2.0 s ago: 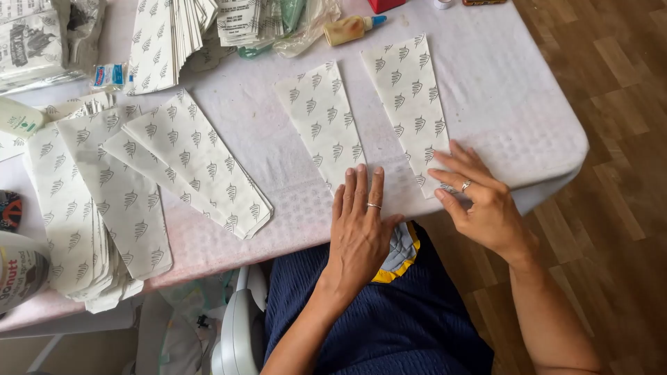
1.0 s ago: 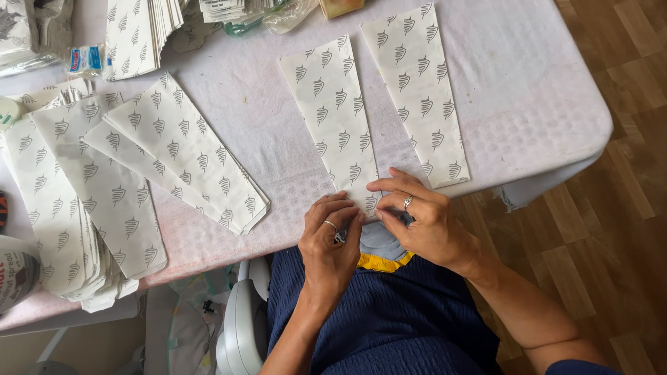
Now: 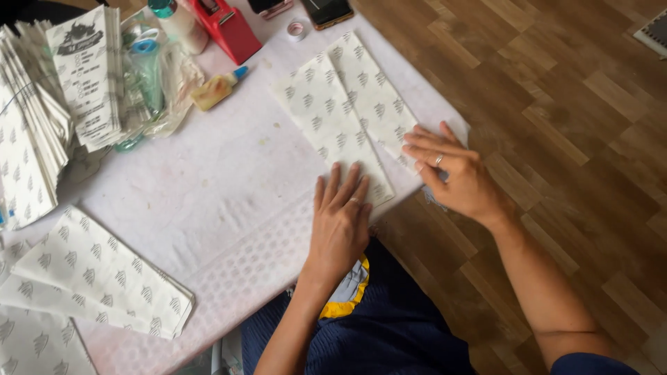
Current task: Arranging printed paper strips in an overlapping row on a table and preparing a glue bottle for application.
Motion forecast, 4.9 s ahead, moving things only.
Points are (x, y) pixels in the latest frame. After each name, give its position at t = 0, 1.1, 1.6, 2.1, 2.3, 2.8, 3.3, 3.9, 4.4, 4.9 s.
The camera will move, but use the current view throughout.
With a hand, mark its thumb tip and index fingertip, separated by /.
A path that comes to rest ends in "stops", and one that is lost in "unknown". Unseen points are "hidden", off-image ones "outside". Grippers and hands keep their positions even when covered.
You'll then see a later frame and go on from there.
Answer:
printed white paper strip: (377, 99) (407, 88) stops
printed white paper strip: (331, 125) (371, 107) stops
printed white paper strip: (104, 273) (95, 267) (217, 202) (220, 203) (222, 203) (229, 198) (288, 152) (330, 125) (331, 130) (331, 130)
printed white paper strip: hidden hidden (104, 271) (104, 271) (104, 271) (104, 271) (104, 271) (104, 271) (175, 228) (214, 207)
printed white paper strip: (57, 299) (57, 299) (57, 299) (57, 299) (57, 299) (57, 299) (57, 299) (57, 299) (101, 287) (155, 266)
left hand: (370, 205)/(369, 177) (141, 316)/(119, 289) (253, 262)/(244, 249) (277, 284)/(270, 280) (274, 281)/(269, 279) (267, 282)/(268, 269) (330, 233)/(329, 207) (362, 202)/(367, 190) (232, 308)/(211, 255) (282, 282)/(265, 271)
right hand: (414, 163)/(401, 150) (438, 152)/(431, 142) (277, 283)/(261, 265) (275, 281)/(275, 277) (274, 276)/(279, 273) (288, 262)/(279, 262) (402, 179)/(395, 162) (405, 175)/(403, 156) (354, 208)/(346, 195) (277, 284)/(273, 271)

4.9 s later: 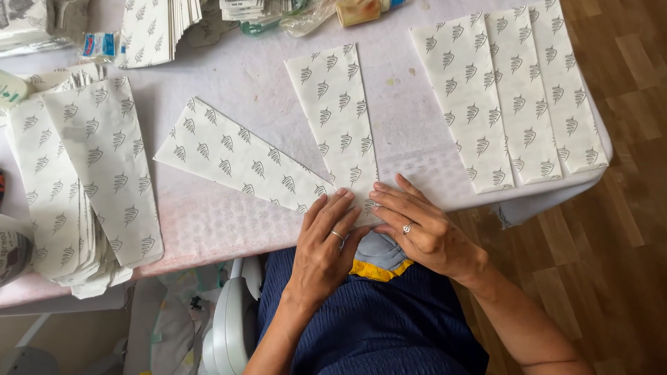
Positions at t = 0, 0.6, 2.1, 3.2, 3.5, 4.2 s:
printed white paper strip: (339, 125) (340, 124) (423, 105) (426, 119) stops
printed white paper strip: (238, 158) (238, 158) (238, 158) (313, 132) (320, 131) (320, 130)
left hand: (369, 226)/(361, 209) (361, 216)/(358, 216) (447, 197)/(463, 176) (354, 233)/(349, 224) (346, 234)/(347, 226) (339, 224)/(343, 197)
right hand: (370, 225)/(373, 212) (374, 214)/(382, 216) (490, 192)/(497, 173) (366, 226)/(358, 217) (360, 227)/(360, 219) (392, 204)/(380, 203)

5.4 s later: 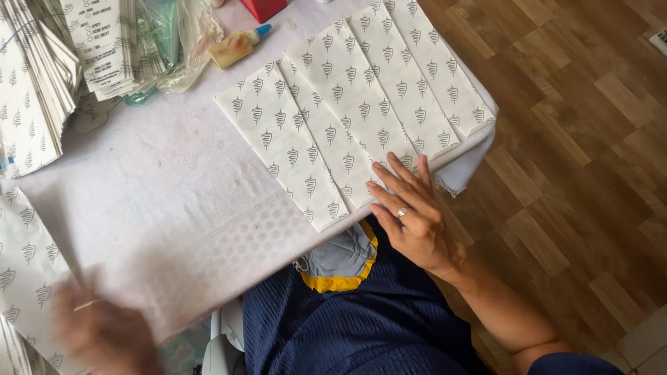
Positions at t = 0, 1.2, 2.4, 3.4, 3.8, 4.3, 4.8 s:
printed white paper strip: (26, 271) (212, 182) (220, 182) (250, 169) stops
printed white paper strip: hidden (139, 229) (139, 229) (163, 209) (199, 187) (189, 198) (184, 201)
left hand: (92, 276)/(59, 299) (259, 275)/(244, 265) (252, 269)/(248, 244) (163, 304)/(166, 257) (251, 237)/(225, 225) (238, 261)/(227, 252) (246, 281)/(240, 278)
right hand: (367, 204)/(367, 186) (259, 281)/(242, 255) (309, 221)/(297, 217) (287, 248)/(275, 239) (286, 248)/(275, 241) (272, 262)/(257, 258) (252, 277)/(257, 271)

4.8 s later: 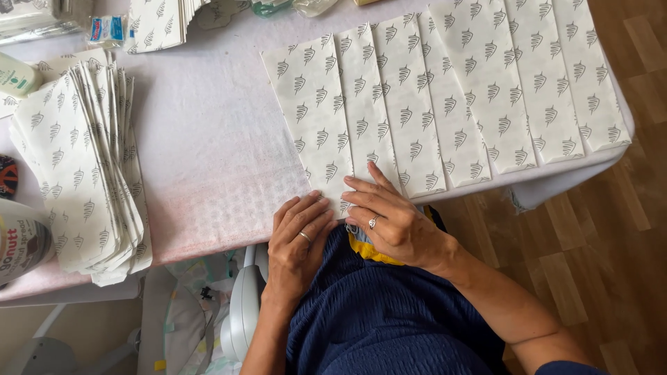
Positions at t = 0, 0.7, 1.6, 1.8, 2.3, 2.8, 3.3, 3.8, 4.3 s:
printed white paper strip: hidden (42, 178) (186, 122) (239, 132) (262, 124) (257, 135) (254, 136) (252, 139) (251, 142)
left hand: (337, 219)/(333, 213) (317, 212)/(321, 202) (253, 194)/(234, 173) (289, 199)/(273, 177) (306, 198)/(285, 175) (284, 229)/(277, 216) (289, 228)/(286, 220) (283, 217)/(278, 214) (107, 226)/(92, 223)
right hand: (345, 216)/(350, 212) (347, 210)/(342, 209) (345, 209)/(340, 206) (346, 211)/(339, 206) (346, 210)/(338, 204) (323, 219)/(310, 213) (296, 224)/(301, 222) (298, 218)/(299, 217) (302, 218)/(300, 218)

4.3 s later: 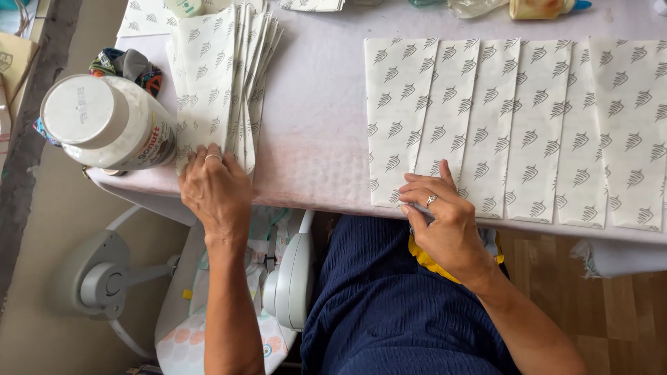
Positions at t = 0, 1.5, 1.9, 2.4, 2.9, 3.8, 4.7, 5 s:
printed white paper strip: (203, 89) (351, 107) (350, 110) stops
printed white paper strip: hidden hidden hidden (195, 88) (209, 81) (312, 107) stops
left hand: (226, 153)/(214, 147) (344, 204)/(343, 197) (342, 193)/(341, 191) (283, 168)/(287, 162) (208, 141)/(206, 142) (338, 204)/(314, 168) (305, 188)/(299, 184) (280, 182)/(295, 181)
right hand: (402, 204)/(402, 202) (349, 204)/(354, 198) (350, 196)/(357, 197) (359, 198)/(357, 198) (359, 199)/(358, 200) (358, 195)/(346, 192) (313, 192)/(318, 194) (316, 193)/(317, 194)

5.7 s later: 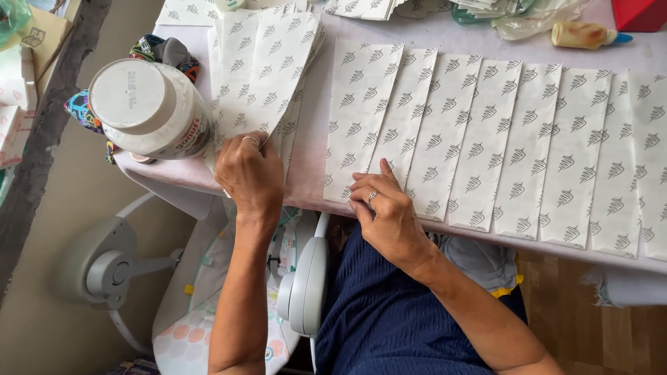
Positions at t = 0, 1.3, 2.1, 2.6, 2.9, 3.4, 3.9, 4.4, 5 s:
printed white paper strip: (273, 78) (332, 104) (328, 112) (329, 113) (332, 112) (345, 108) stops
glue bottle with blue cap: (585, 35) (585, 35) (585, 35) (585, 35) (585, 35) (585, 35) (579, 30) (599, 26) (657, 212)
left hand: (259, 138)/(263, 140) (331, 170)/(325, 154) (302, 196)/(306, 187) (301, 187)/(303, 185) (295, 184)/(301, 180) (302, 171)/(321, 174) (321, 184)/(338, 186) (501, 167)/(519, 172) outside
right hand: (351, 201)/(353, 201) (352, 198)/(350, 198) (313, 201)/(318, 195) (314, 193)/(318, 195) (318, 195)/(321, 194) (340, 192)/(332, 193) (620, 46)/(596, 36) (605, 43)/(623, 18) (653, 255)/outside

